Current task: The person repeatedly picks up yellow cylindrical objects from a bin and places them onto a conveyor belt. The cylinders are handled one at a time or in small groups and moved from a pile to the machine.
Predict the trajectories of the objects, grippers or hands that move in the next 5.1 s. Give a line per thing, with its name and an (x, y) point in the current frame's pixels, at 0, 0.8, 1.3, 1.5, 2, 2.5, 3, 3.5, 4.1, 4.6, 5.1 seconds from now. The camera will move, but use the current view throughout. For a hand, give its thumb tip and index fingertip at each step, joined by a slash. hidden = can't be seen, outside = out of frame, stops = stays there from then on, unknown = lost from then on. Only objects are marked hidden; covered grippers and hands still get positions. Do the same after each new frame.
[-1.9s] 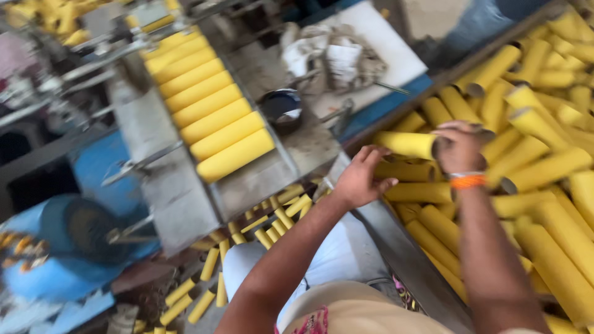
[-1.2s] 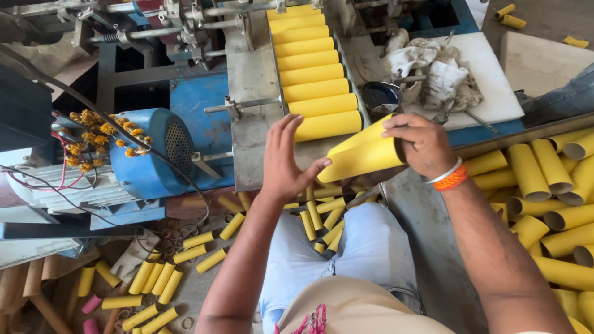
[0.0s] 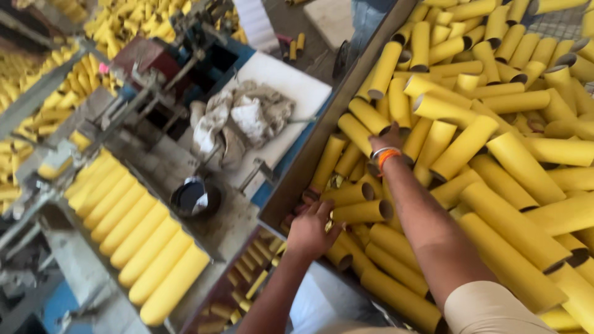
pair of yellow cardboard tubes: (364, 126) (360, 134) (346, 139) (299, 167) (171, 271) (146, 282) (128, 270) stops
pair of yellow cardboard tubes: hidden hidden hidden hidden hidden hidden (348, 137) (342, 142) (323, 183) (177, 273) (140, 296)
left hand: (342, 221)/(330, 205) (334, 252)/(323, 234) (314, 281)/(306, 251) (282, 281)/(251, 256) (198, 301)/(160, 298) (175, 295)/(152, 278) (320, 226)/(309, 215) (325, 226)/(314, 221) (314, 229)/(298, 205) (205, 298)/(174, 292) (157, 307)/(140, 287)
right hand: (370, 135)/(396, 118) (361, 130)/(377, 111) (368, 115)/(365, 102) (334, 139)/(326, 124) (205, 219)/(191, 204) (239, 203)/(239, 190) (354, 166)/(361, 146) (341, 131)/(348, 116) (335, 161)/(332, 146) (207, 225)/(196, 210) (178, 241)/(176, 231)

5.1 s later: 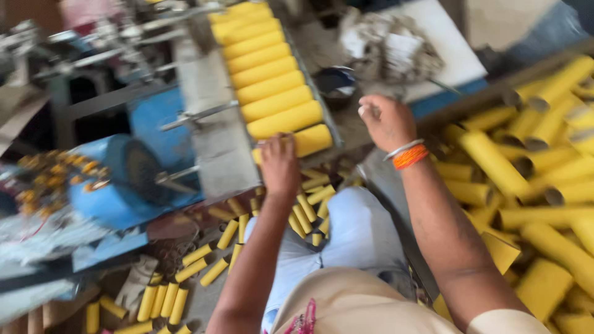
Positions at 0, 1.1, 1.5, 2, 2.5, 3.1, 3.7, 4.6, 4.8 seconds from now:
pair of yellow cardboard tubes: (289, 133) (281, 112) (281, 112) (281, 112) (281, 112) (281, 112) (281, 112) hidden hidden
yellow cardboard tube: hidden outside (488, 197) (294, 156) (273, 136) stops
pair of yellow cardboard tubes: hidden (427, 196) (434, 179) (511, 152) (438, 130) (397, 157) (349, 145) (281, 139) (259, 71)
left hand: (283, 152)/(287, 127) outside/(533, 307) (383, 222)/(404, 176) (291, 169)/(301, 135) (305, 161)/(297, 138) (333, 181)/(328, 186) (272, 216)/(256, 196) (344, 170)/(346, 147) (444, 198)/(449, 178)
right hand: (360, 109)/(361, 101) (466, 204)/(477, 186) (460, 179)/(466, 172) (557, 154)/(560, 148) (492, 125)/(495, 104) (441, 147)/(438, 135) (377, 130)/(375, 113) (489, 158)/(493, 152) (484, 179)/(492, 169)

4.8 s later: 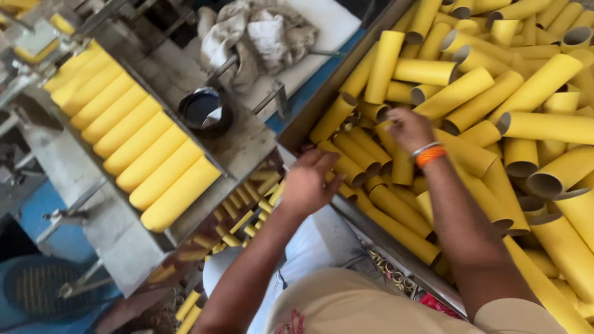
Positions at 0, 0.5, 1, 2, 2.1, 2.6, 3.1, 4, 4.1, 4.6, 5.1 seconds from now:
pair of yellow cardboard tubes: hidden (348, 104) (386, 89) (200, 175) (189, 174) (161, 180) (142, 161) stops
pair of yellow cardboard tubes: hidden hidden hidden hidden hidden hidden hidden (398, 97) (384, 125) (369, 155) (343, 115)
left hand: (342, 176)/(337, 156) (355, 169)/(343, 158) (359, 161)/(348, 150) (232, 212)/(204, 196) (222, 204)/(196, 186) (191, 203)/(167, 183) (326, 200)/(320, 176) (342, 190)/(337, 180) (342, 189)/(337, 180) (339, 211)/(339, 186) (281, 226)/(272, 202)
right hand: (387, 125)/(390, 113) (355, 85)/(358, 65) (403, 61)/(412, 41) (223, 138)/(214, 122) (207, 139)/(199, 125) (272, 115)/(272, 103) (348, 119)/(334, 98) (431, 81)/(441, 63) (411, 102)/(422, 93) (379, 133)/(388, 121) (352, 82)/(339, 65)

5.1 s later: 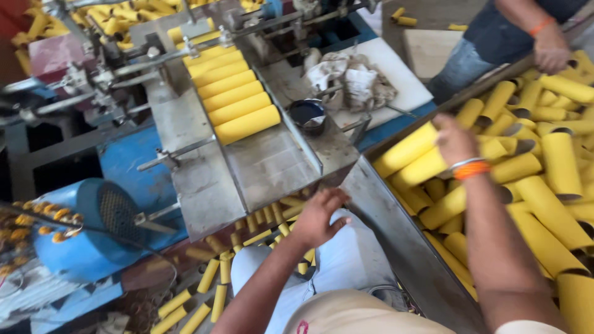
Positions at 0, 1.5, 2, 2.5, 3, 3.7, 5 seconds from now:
pair of yellow cardboard tubes: (418, 158) (247, 120) (247, 120) (247, 120) (247, 120) (247, 120) hidden
yellow cardboard tube: hidden (416, 170) (423, 162) (371, 134) (268, 138) (248, 130) hidden
pair of yellow cardboard tubes: hidden (471, 173) (499, 161) (483, 139) (334, 152) (268, 153) (249, 119)
left hand: (350, 221)/(350, 199) (406, 175)/(409, 172) (417, 181)/(417, 151) (356, 158)/(355, 118) (252, 151)/(253, 140) (268, 182)/(255, 153) (318, 159)/(308, 146)
right hand: (439, 133)/(433, 116) (477, 168)/(492, 145) (474, 182)/(483, 160) (522, 148)/(544, 133) (369, 136)/(370, 113) (378, 138)/(381, 128) (463, 156)/(460, 134)

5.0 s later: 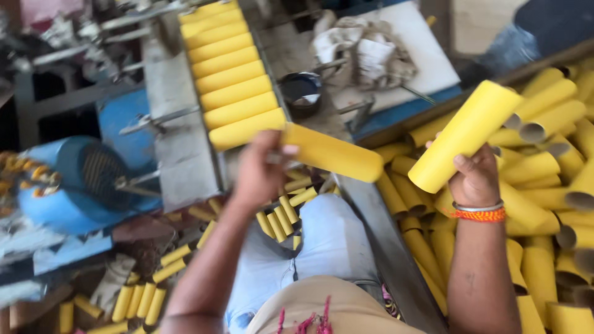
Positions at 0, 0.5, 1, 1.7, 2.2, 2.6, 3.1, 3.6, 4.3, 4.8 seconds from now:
yellow cardboard tube: (331, 153) (239, 157) (244, 124) (244, 124) (244, 124) (244, 124) (244, 124) hidden hidden hidden
yellow cardboard tube: (464, 136) (346, 145) (239, 156) (256, 140) (256, 140) (256, 140) (256, 140) hidden hidden hidden
pair of yellow cardboard tubes: hidden hidden hidden (417, 190) (415, 182) (430, 165) (337, 145) (264, 151) (245, 148) (245, 148)
pair of yellow cardboard tubes: hidden hidden hidden hidden hidden hidden hidden hidden (426, 149) (417, 163)
left hand: (291, 154)/(282, 140) (219, 162)/(208, 169) (174, 162)/(166, 158) (323, 190)/(328, 168) (408, 211)/(409, 193) (414, 198)/(417, 177) (307, 215)/(294, 200) (288, 182)/(266, 146) (371, 207)/(376, 172) (411, 222)/(403, 200)
right hand: (452, 160)/(453, 133) (333, 177)/(339, 133) (257, 175)/(242, 140) (445, 200)/(459, 183) (441, 199)/(437, 192) (463, 178)/(456, 166) (373, 139)/(387, 110) (290, 135)/(289, 122) (433, 168)/(446, 154) (433, 142)/(436, 128)

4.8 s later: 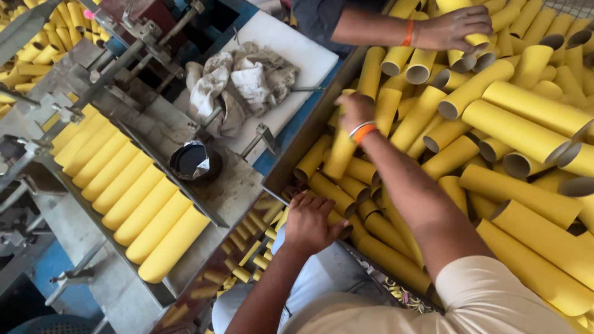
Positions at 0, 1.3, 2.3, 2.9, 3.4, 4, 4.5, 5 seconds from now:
pair of yellow cardboard tubes: (342, 144) (206, 215) (155, 241) (155, 241) (155, 241) (155, 241) (155, 241) hidden
yellow cardboard tube: hidden hidden (348, 170) (346, 175) (341, 152) (234, 269) (240, 221) (232, 180)
yellow cardboard tube: hidden hidden (344, 189) (338, 192) (339, 182) (253, 316) (178, 256) (161, 248)
left hand: (346, 223)/(332, 203) (225, 304)/(216, 305) (291, 240)/(272, 213) (332, 215)/(327, 205) (326, 233)/(321, 215) (229, 297)/(183, 284) (205, 249)/(176, 227) (207, 258)/(178, 242)
right hand: (345, 116)/(340, 102) (228, 175)/(221, 166) (368, 177)/(374, 154) (353, 181)/(363, 176) (368, 161)/(365, 145) (258, 264)/(236, 239) (274, 205)/(245, 182) (251, 175)/(213, 145)

